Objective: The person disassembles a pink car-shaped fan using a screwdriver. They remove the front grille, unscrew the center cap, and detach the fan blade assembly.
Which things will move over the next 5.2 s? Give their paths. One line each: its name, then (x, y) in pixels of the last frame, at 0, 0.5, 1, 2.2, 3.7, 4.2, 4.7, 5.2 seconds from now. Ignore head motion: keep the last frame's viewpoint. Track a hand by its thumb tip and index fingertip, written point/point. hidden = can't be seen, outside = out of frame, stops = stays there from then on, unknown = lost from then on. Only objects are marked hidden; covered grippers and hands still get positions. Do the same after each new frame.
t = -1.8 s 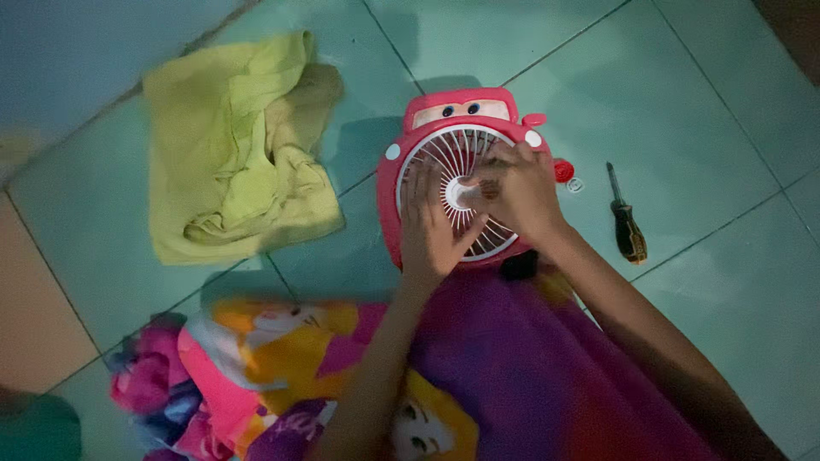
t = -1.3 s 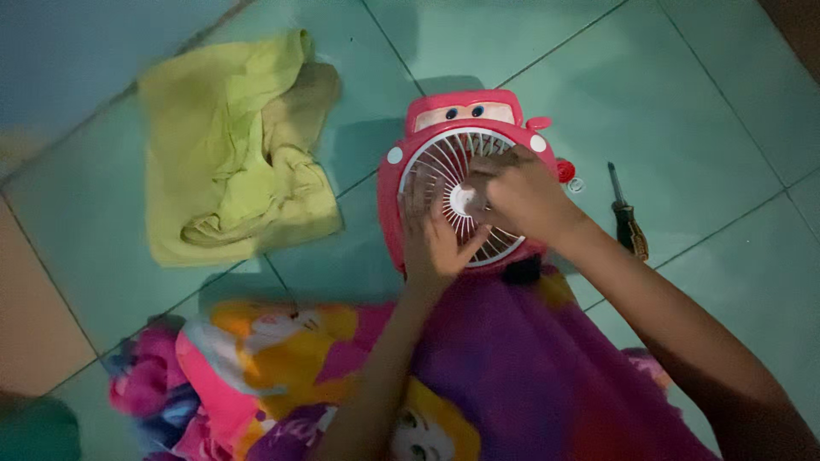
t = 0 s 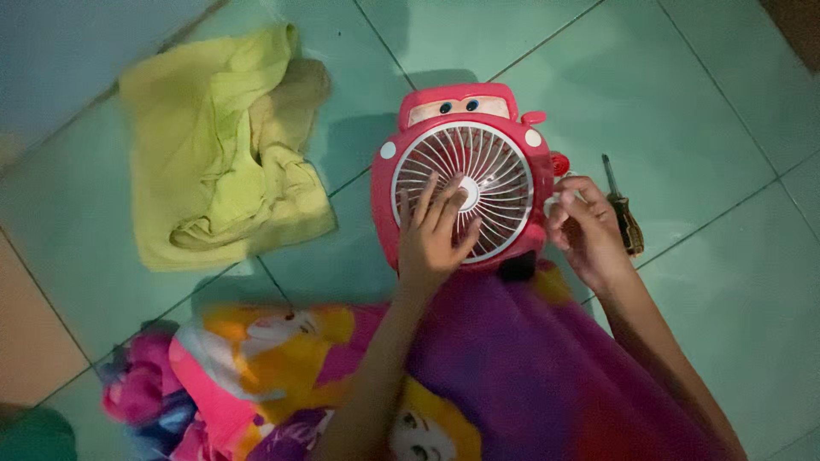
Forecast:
small white plastic ring nut: (466, 193) (466, 193) (466, 193) (462, 193) (452, 209) (484, 223) (507, 231) (493, 234)
left hand: (477, 222)/(462, 195) (475, 220)/(463, 197) (469, 220)/(462, 193) (472, 218)/(457, 189) (455, 222)/(451, 193) (493, 241)/(483, 198) (505, 249)/(506, 211) (494, 254)/(495, 214)
right hand: (566, 195)/(561, 191) (559, 206)/(557, 180) (545, 210)/(538, 191) (546, 215)/(544, 203) (551, 233)/(553, 205) (536, 223)/(533, 226) (529, 231)/(529, 197) (531, 245)/(532, 199)

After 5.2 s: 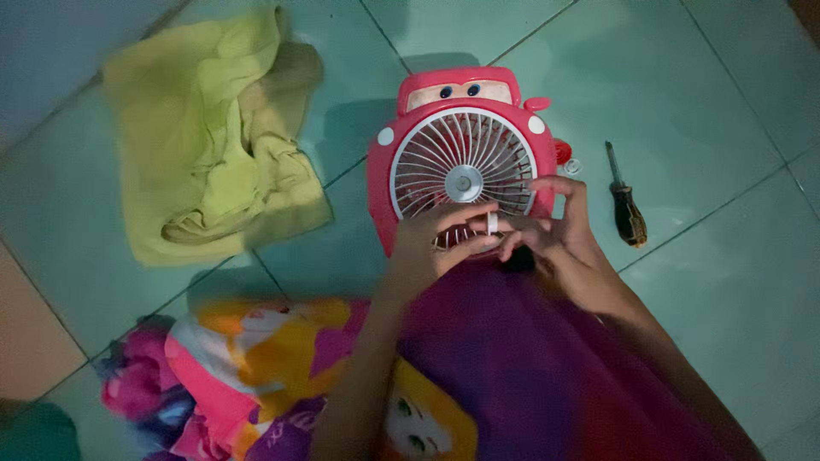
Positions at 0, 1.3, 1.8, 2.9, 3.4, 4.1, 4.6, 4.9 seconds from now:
small white plastic ring nut: (492, 223) (490, 215) (498, 222) (497, 219) (500, 220) (505, 236) (591, 181) (601, 162)
left hand: (493, 243)/(493, 203) (491, 240)/(489, 194) (499, 243)/(500, 204) (506, 232)/(505, 205) (482, 218)/(496, 194) (497, 227)/(504, 210) (453, 202)/(450, 184) (446, 194)/(449, 176)
right hand: (531, 233)/(532, 186) (545, 231)/(537, 190) (539, 241)/(543, 187) (513, 223)/(514, 212) (516, 223)/(510, 219) (519, 242)/(511, 244) (604, 193)/(600, 196) (611, 168)/(608, 174)

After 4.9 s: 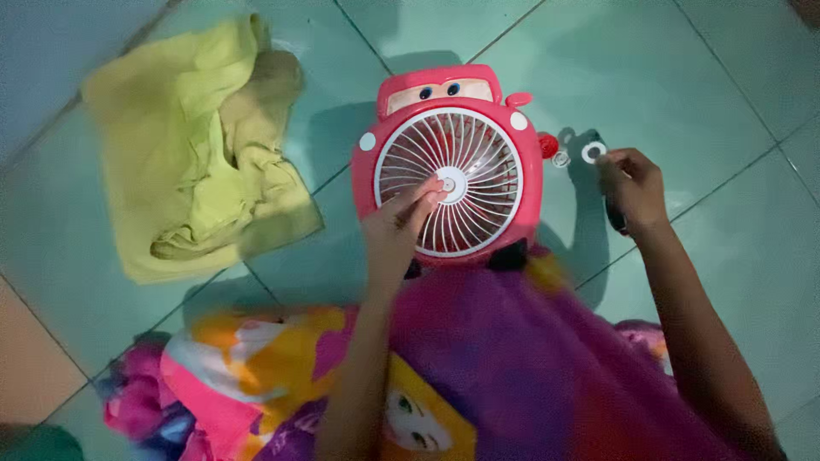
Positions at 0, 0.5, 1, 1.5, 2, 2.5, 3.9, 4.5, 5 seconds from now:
white round fan grille: (448, 183) (448, 183) (448, 183) (448, 183) (448, 183) (448, 183) (441, 187) (467, 182) (559, 138)
small white plastic ring nut: (593, 152) (567, 139) (563, 136) (564, 144) (567, 148) stops
left hand: (432, 197)/(435, 179) (437, 204)/(440, 188) (437, 204)/(439, 191) (436, 201)/(437, 190) (435, 202)/(434, 189) (420, 194)/(421, 185) (412, 190)/(409, 179) (394, 193)/(385, 182) (427, 205)/(415, 182)
right hand: (604, 158)/(601, 164) (573, 143)/(578, 146) (570, 144)/(571, 148) (564, 144)/(573, 150) (539, 166)/(550, 123) (546, 175)/(569, 131) (506, 188)/(506, 172) (535, 201)/(540, 192) (592, 186)/(601, 184)

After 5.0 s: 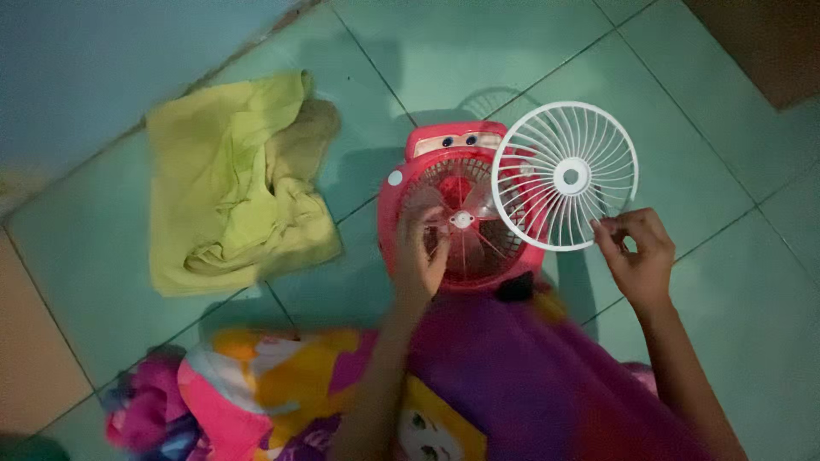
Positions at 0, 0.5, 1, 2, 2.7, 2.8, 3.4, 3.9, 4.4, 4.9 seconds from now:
pink car-shaped fan: (461, 210) (461, 210) (461, 210) (461, 210) (461, 210) (458, 211) (432, 210) (445, 212) (451, 206) (451, 206)
white round fan grille: (568, 175) (680, 162) (643, 172) (643, 172) (643, 172) (643, 172) (643, 172) (643, 172) (643, 172) (667, 170)
black and yellow screwdriver: (618, 209) (618, 209) (618, 209) (625, 235) hidden hidden hidden (627, 260) (642, 270) (655, 279)
left hand: (446, 232)/(436, 210) (456, 233)/(446, 211) (455, 241)/(438, 215) (464, 238)/(456, 208) (473, 244)/(452, 212) (465, 241)/(450, 212) (437, 230)/(409, 204) (453, 229)/(420, 200) (577, 208)/(582, 185) (555, 208)/(559, 189)
right hand: (595, 224)/(603, 224) (671, 212)/(675, 220) (642, 202)/(651, 201) (594, 248)/(606, 236) (534, 209)/(535, 181) (534, 213)/(533, 184) (558, 221)/(580, 191) (602, 279)/(609, 260) (619, 284)/(621, 275) (652, 187)/(656, 176)

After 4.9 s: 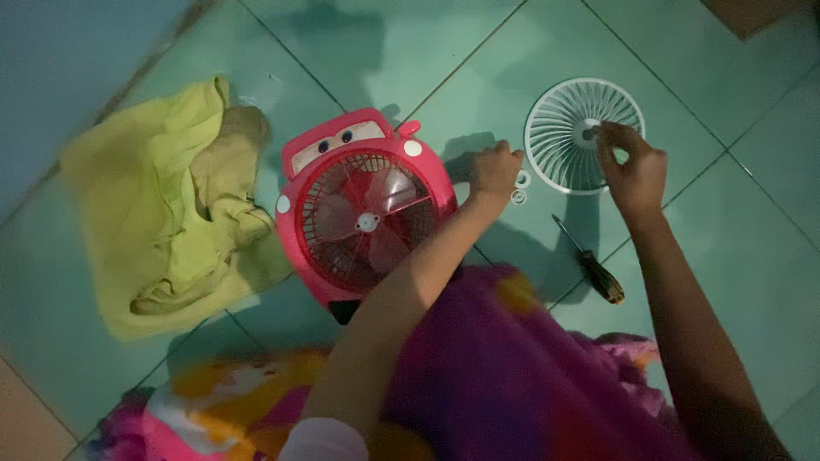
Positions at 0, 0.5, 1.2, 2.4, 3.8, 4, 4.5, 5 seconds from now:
white round fan grille: (586, 134) (567, 152) (542, 160) stops
small white plastic ring nut: (521, 179) (521, 179) hidden (556, 150) (536, 162) (536, 162) (536, 162) hidden
red round center cap: (493, 167) (497, 163) (491, 182) stops
small metal coil spring: (518, 197) (518, 197) (518, 197) (518, 197) (493, 217) (507, 201) (541, 160) (539, 162)
left hand: (508, 180)/(509, 159) (496, 177)/(488, 152) (484, 195)/(486, 165) (482, 200)/(484, 170) stops
right hand: (599, 144)/(600, 130) (548, 187)/(561, 152) (493, 203)/(500, 187) (551, 158)/(571, 155) (495, 226)/(497, 206) (492, 226)/(493, 213) (548, 163)/(558, 151) (542, 162)/(550, 150)

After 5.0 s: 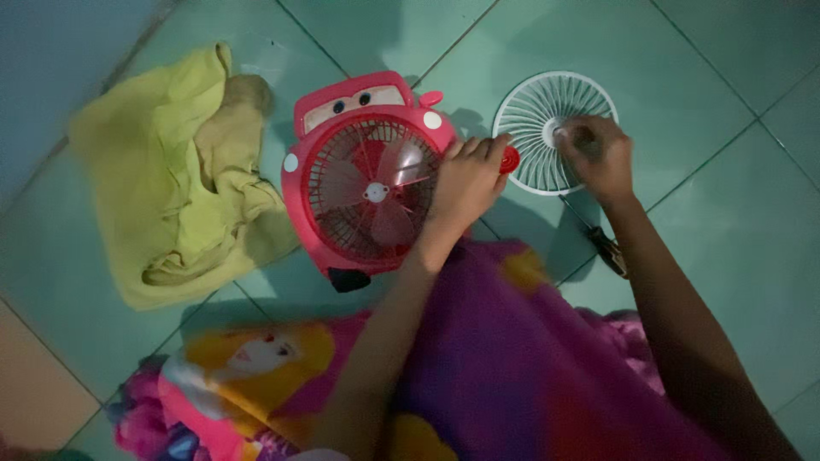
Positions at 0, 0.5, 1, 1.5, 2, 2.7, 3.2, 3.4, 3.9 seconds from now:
white round fan grille: (555, 133) (555, 133) (555, 133) (555, 133) (555, 133) (555, 133) (555, 133) (555, 133) (572, 131)
red round center cap: (509, 159) (542, 136) (538, 127) (540, 138) (555, 131) (562, 131) (564, 135) stops
small metal coil spring: (560, 133) (561, 133) (565, 131) (562, 136) (590, 121) (569, 128) (571, 133) stops
left hand: (502, 177)/(505, 137) (531, 143)/(537, 118) (537, 140)/(532, 113) (538, 151)/(533, 125) (554, 144)/(553, 114) (560, 140)/(562, 115) (565, 144)/(563, 122) (565, 153)/(558, 122) (555, 176)/(536, 121)
right hand: (563, 134)/(572, 121) (566, 140)/(572, 128) (560, 140)/(573, 122) (558, 151)/(570, 128) (594, 130)/(602, 120) (565, 142)/(571, 125) (568, 144)/(575, 126) (599, 137)/(598, 117) (551, 154)/(564, 124)

